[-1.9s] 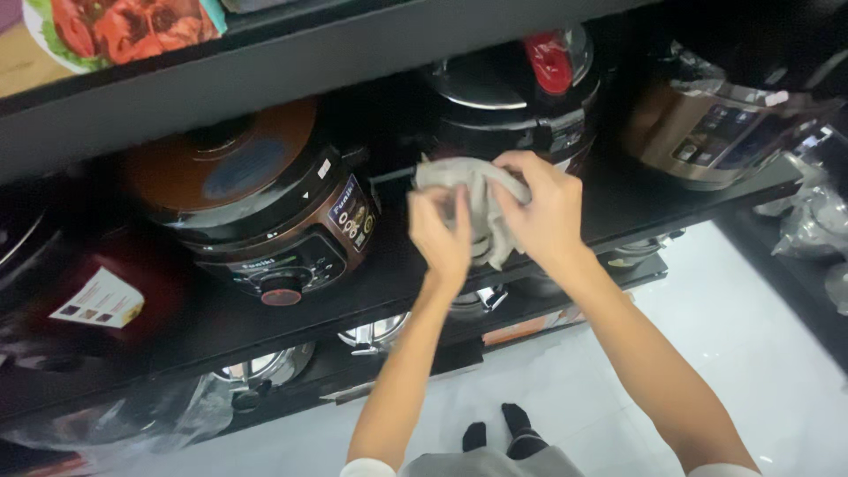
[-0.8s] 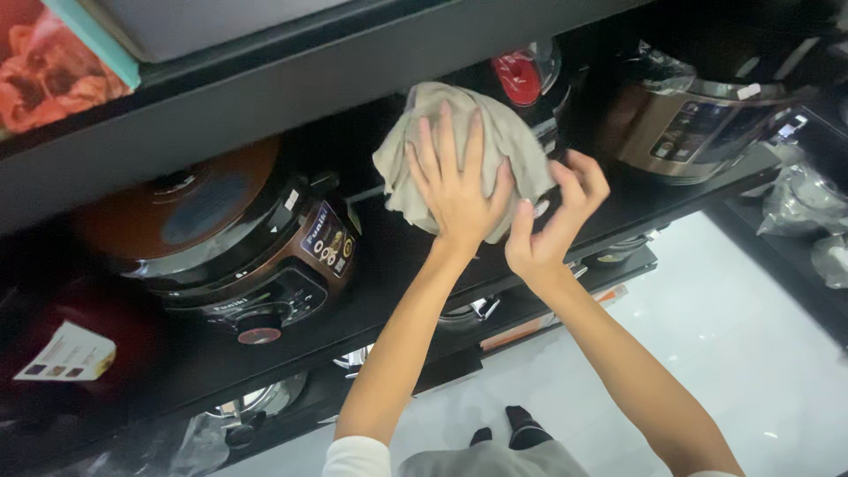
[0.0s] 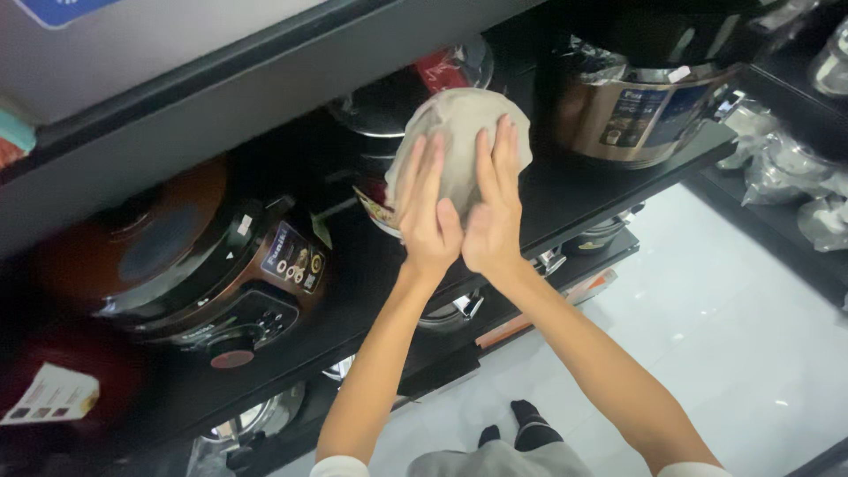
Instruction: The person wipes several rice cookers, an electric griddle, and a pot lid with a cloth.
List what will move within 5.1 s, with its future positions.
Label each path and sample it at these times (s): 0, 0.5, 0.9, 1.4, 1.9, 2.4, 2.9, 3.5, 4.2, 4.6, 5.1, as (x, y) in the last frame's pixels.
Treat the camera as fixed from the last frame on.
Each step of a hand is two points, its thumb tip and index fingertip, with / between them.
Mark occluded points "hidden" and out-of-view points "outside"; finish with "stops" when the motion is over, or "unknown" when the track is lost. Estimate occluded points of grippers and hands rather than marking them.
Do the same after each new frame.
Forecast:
light grey cloth: (458, 148) (502, 195) (514, 159) (438, 153) (414, 175) (471, 172) (483, 150) (518, 180) (527, 129) (489, 203) (435, 190)
left hand: (447, 194)/(437, 144) (446, 199)/(433, 164) (433, 196)/(418, 161) (381, 240)/(358, 202) (340, 245)/(323, 215) (381, 225)/(362, 196) (425, 210)/(402, 179) (459, 191)/(429, 163) (457, 193)/(424, 167) (434, 224)/(402, 198) (371, 247)/(350, 224)
right hand: (473, 200)/(485, 137) (451, 219)/(459, 194) (511, 158)/(506, 143) (399, 211)/(387, 190) (354, 198)/(344, 142) (466, 146)/(489, 96) (489, 100)/(489, 59) (520, 126)/(523, 98) (484, 131)/(503, 78) (462, 242)/(461, 211) (389, 229)/(350, 190)

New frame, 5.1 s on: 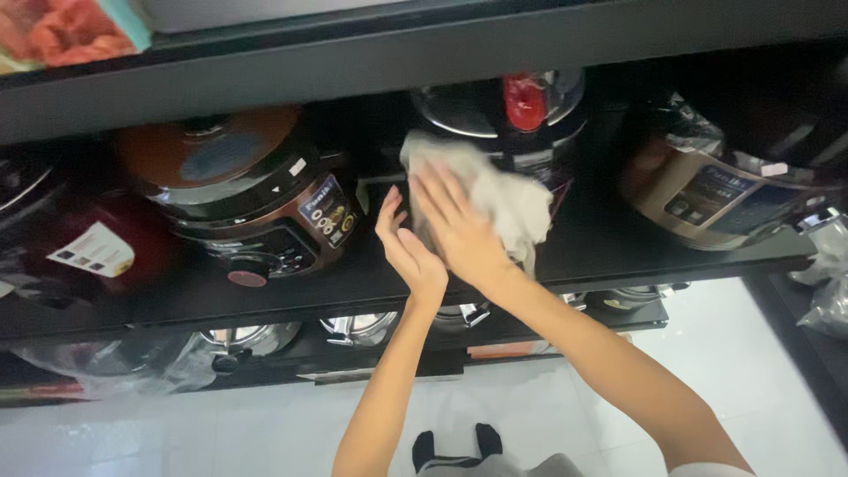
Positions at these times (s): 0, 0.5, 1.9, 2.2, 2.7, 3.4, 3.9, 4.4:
light grey cloth: (482, 196) (436, 184) (533, 235) (584, 247) (799, 271) outside (830, 201) outside
left hand: (404, 225)/(394, 197) (385, 239)/(377, 209) (492, 257)/(491, 239) (597, 267)/(584, 262) (768, 197)/(762, 199) (829, 138)/(823, 84) (841, 142)/(828, 89) (836, 140)/(834, 89)
right hand: (427, 216)/(405, 167) (421, 194)/(400, 164) (509, 255)/(534, 224) (554, 263)/(576, 243) outside outside (818, 201)/outside (789, 209)/(843, 178)

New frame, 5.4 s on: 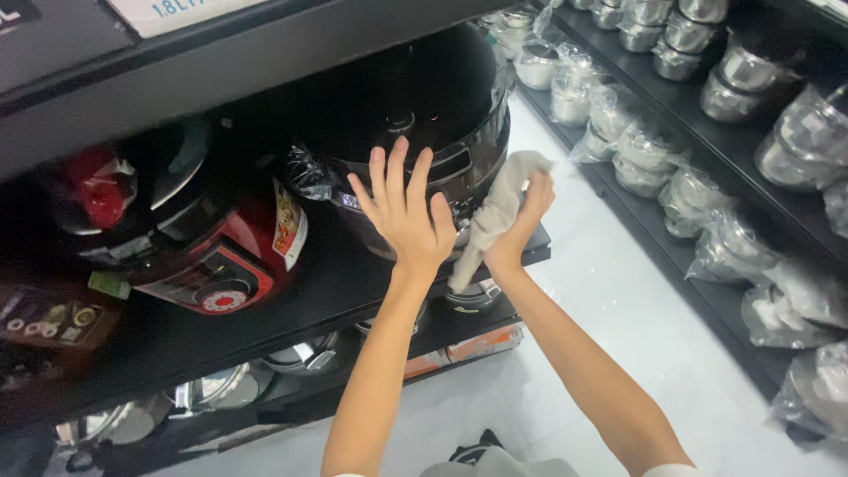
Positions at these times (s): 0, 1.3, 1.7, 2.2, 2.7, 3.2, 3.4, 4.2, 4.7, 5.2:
light grey cloth: (500, 212) (518, 149) (506, 194) (514, 147) (502, 153) (508, 127) (519, 105) (521, 184) (506, 204) (515, 145)
left hand: (438, 190)/(426, 150) (482, 164)/(454, 130) (481, 164)/(458, 132) (491, 162)/(463, 126) (493, 160)/(463, 126) (498, 159)/(463, 125) (496, 158)/(460, 124) (494, 167)/(460, 130) (496, 174)/(464, 132) (492, 176)/(458, 134)
right hand: (529, 185)/(557, 168) (497, 190)/(501, 144) (487, 220)/(485, 193) (492, 188)/(484, 149) (494, 160)/(499, 124) (481, 162)/(475, 128) (496, 144)/(503, 88) (505, 190)/(515, 151) (487, 226)/(479, 203) (492, 175)/(489, 148)

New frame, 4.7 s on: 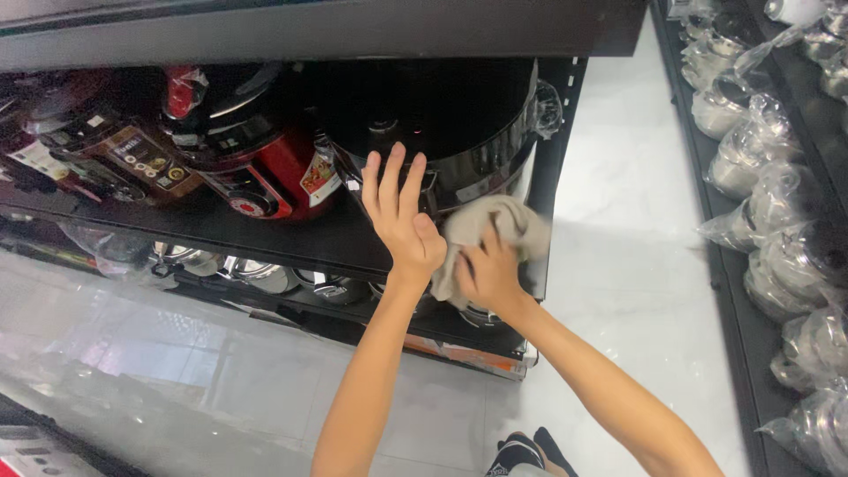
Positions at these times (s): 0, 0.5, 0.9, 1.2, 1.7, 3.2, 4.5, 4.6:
light grey cloth: (490, 241) (502, 188) (508, 201) (467, 213) (370, 236) (387, 226) (382, 221) (387, 231)
left hand: (420, 209)/(420, 155) (418, 209)/(416, 156) (414, 201)/(412, 149) (411, 246)/(384, 212) (321, 210)/(312, 205) (413, 252)/(409, 229) (410, 257)/(401, 227) (411, 264)/(403, 232)
right hand: (461, 252)/(463, 227) (468, 208)/(472, 180) (490, 210)/(515, 175) (434, 234)/(427, 198) (346, 243)/(321, 218) (357, 198)/(376, 160) (339, 212)/(359, 165) (341, 215)/(363, 169)

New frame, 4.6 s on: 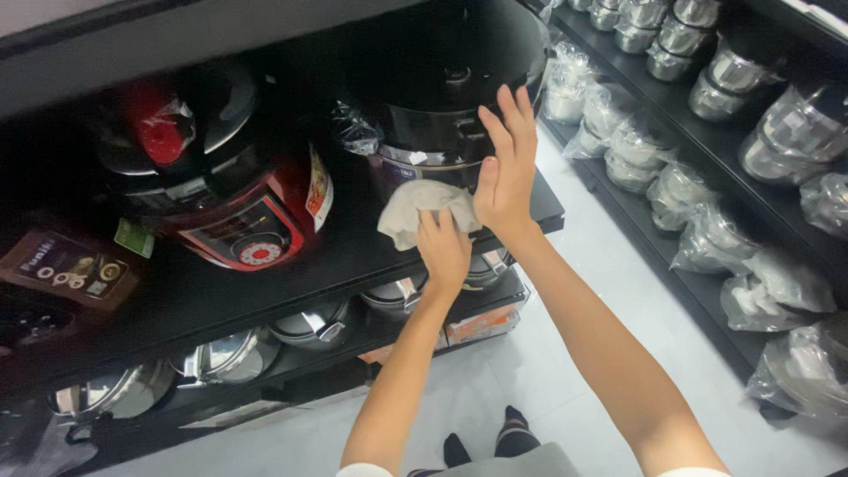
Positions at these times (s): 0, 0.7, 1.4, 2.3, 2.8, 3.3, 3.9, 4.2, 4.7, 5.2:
light grey cloth: (427, 212) (451, 215) (499, 192) (554, 97) (544, 106) (535, 82) (547, 74) (488, 107) (550, 77) (523, 129)
left hand: (462, 231)/(446, 204) (484, 236)/(476, 207) (533, 189)/(530, 174) (560, 93)/(541, 53) (553, 103)/(531, 66) (520, 144)/(451, 89) (491, 138)/(422, 91) (442, 129)/(379, 90) (543, 89)/(529, 60) (560, 89)/(541, 61)
right hand: (490, 154)/(484, 109) (542, 172)/(539, 129) (564, 213)/(562, 186) (524, 126)/(531, 90) (524, 124)/(518, 92) (508, 127)/(488, 106) (541, 95)/(522, 74) (442, 135)/(425, 111) (554, 42)/(557, 4) (499, 140)/(518, 109)

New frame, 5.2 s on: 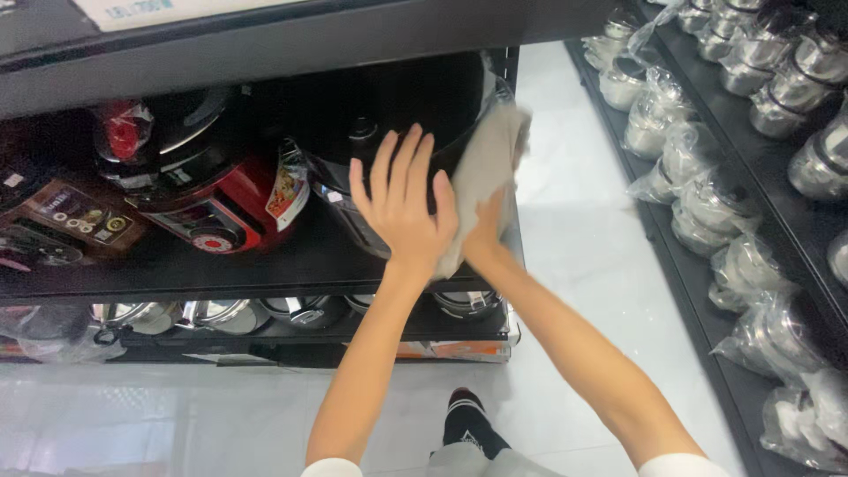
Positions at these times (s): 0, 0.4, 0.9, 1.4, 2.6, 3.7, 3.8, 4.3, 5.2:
light grey cloth: (485, 179) (492, 203) (503, 159) (492, 115) (520, 130) (478, 90) (502, 105) (481, 82) (505, 157)
left hand: (441, 171)/(427, 137) (445, 155)/(435, 129) (512, 156)/(497, 120) (522, 131)/(491, 107) (531, 72)/(505, 56) (551, 71)/(523, 32) (569, 65)/(523, 36) (588, 45)/(519, 37) (608, 33)/(531, 34)
right hand: (457, 186)/(483, 157) (480, 209)/(490, 185) (484, 156)/(485, 134) (475, 132)/(468, 120) (515, 133)/(494, 109) (489, 109)/(466, 90) (508, 125)/(484, 102) (490, 77)/(458, 73) (508, 207)/(483, 192)

